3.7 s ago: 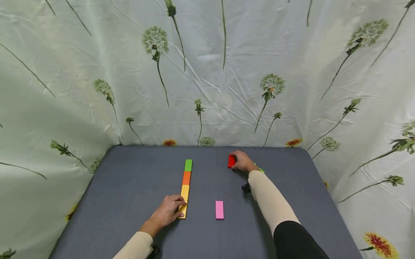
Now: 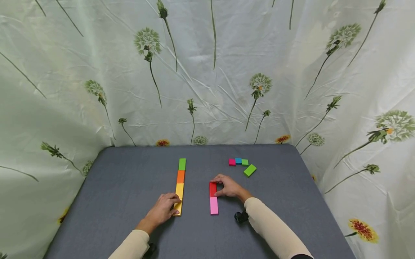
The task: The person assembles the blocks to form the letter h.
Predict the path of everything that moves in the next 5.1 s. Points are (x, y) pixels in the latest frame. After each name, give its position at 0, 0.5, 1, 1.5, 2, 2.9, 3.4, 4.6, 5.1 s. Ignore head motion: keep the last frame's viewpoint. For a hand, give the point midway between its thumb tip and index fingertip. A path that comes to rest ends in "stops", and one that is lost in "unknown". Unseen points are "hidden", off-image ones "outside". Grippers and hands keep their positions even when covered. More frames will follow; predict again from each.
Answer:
green rectangular block: (250, 170) (250, 170) (250, 170) (250, 171) (248, 174) (237, 175) (225, 174) (199, 176) (193, 179)
right hand: (210, 190) (222, 180) (244, 173) (248, 174) (247, 176) (235, 177) (223, 177) (197, 178) (190, 182)

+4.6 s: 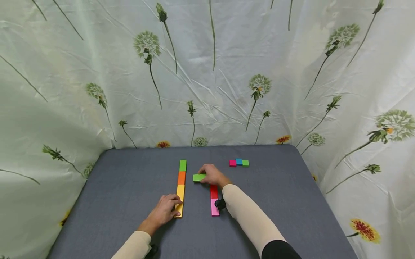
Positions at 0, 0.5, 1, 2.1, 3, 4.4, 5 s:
green rectangular block: (200, 178) (194, 181) stops
magenta square block: (233, 163) (233, 163) (233, 163) (233, 163) (233, 163) (222, 169) (208, 176)
right hand: (197, 180) (191, 183) (189, 183) (196, 176) (230, 165) (220, 171) (206, 178)

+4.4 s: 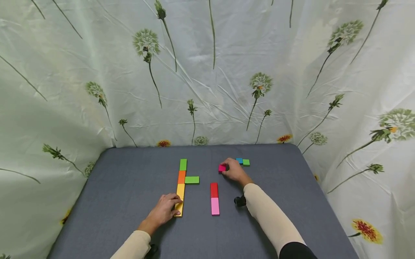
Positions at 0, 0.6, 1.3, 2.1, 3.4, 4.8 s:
magenta square block: (222, 168) (209, 176) (203, 180) stops
blue square block: (240, 160) (240, 160) (240, 160) (240, 160) (238, 162) (212, 177)
right hand: (220, 170) (206, 178) (201, 182) (200, 181) (237, 163) (209, 178)

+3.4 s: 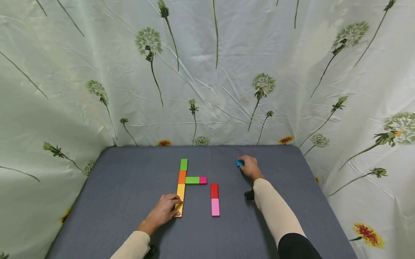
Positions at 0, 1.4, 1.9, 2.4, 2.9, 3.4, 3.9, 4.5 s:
blue square block: (239, 163) (212, 178) stops
right hand: (238, 164) (209, 179) (207, 181) (207, 181) (207, 181) (218, 173) (240, 165) (242, 165)

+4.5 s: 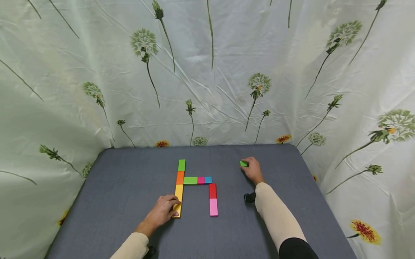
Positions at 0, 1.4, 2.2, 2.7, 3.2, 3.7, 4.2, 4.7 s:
green square block: (244, 164) (217, 177) stops
right hand: (240, 165) (213, 179) (212, 179) (212, 179) (212, 179) (210, 194) (208, 206) unknown

